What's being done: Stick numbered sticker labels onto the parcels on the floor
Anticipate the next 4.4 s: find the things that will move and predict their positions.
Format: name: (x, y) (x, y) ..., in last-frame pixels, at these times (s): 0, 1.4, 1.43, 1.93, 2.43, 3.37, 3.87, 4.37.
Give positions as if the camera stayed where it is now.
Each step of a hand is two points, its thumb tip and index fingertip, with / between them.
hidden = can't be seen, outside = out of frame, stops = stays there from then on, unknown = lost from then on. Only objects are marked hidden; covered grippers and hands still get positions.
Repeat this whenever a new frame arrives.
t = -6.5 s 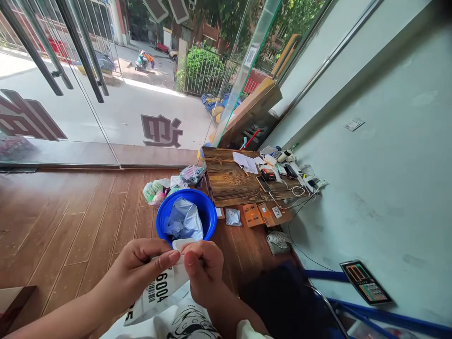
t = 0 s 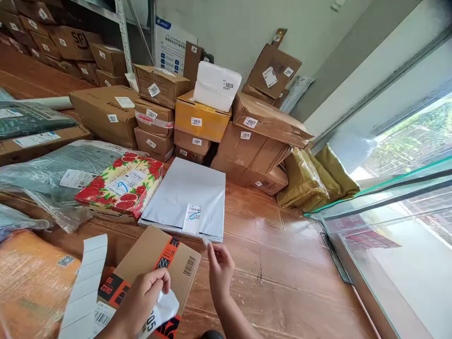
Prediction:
strip of numbered sticker labels: (157, 315) (83, 311) (81, 310) (108, 327) outside hidden hidden outside
white sticker numbered 6005: (151, 320) hidden hidden (115, 284) (88, 296) (56, 248) (96, 222) hidden
left hand: (167, 278)/(166, 291) (160, 290)/(162, 289) (155, 287)/(156, 287) (113, 285)/(121, 275) (87, 294)/(96, 299) unknown
right hand: (204, 249)/(204, 256) (213, 241)/(213, 248) (211, 241)/(211, 246) (111, 283)/(119, 277) (80, 304)/(102, 287) (63, 250)/(64, 251) (101, 218)/(107, 218) outside

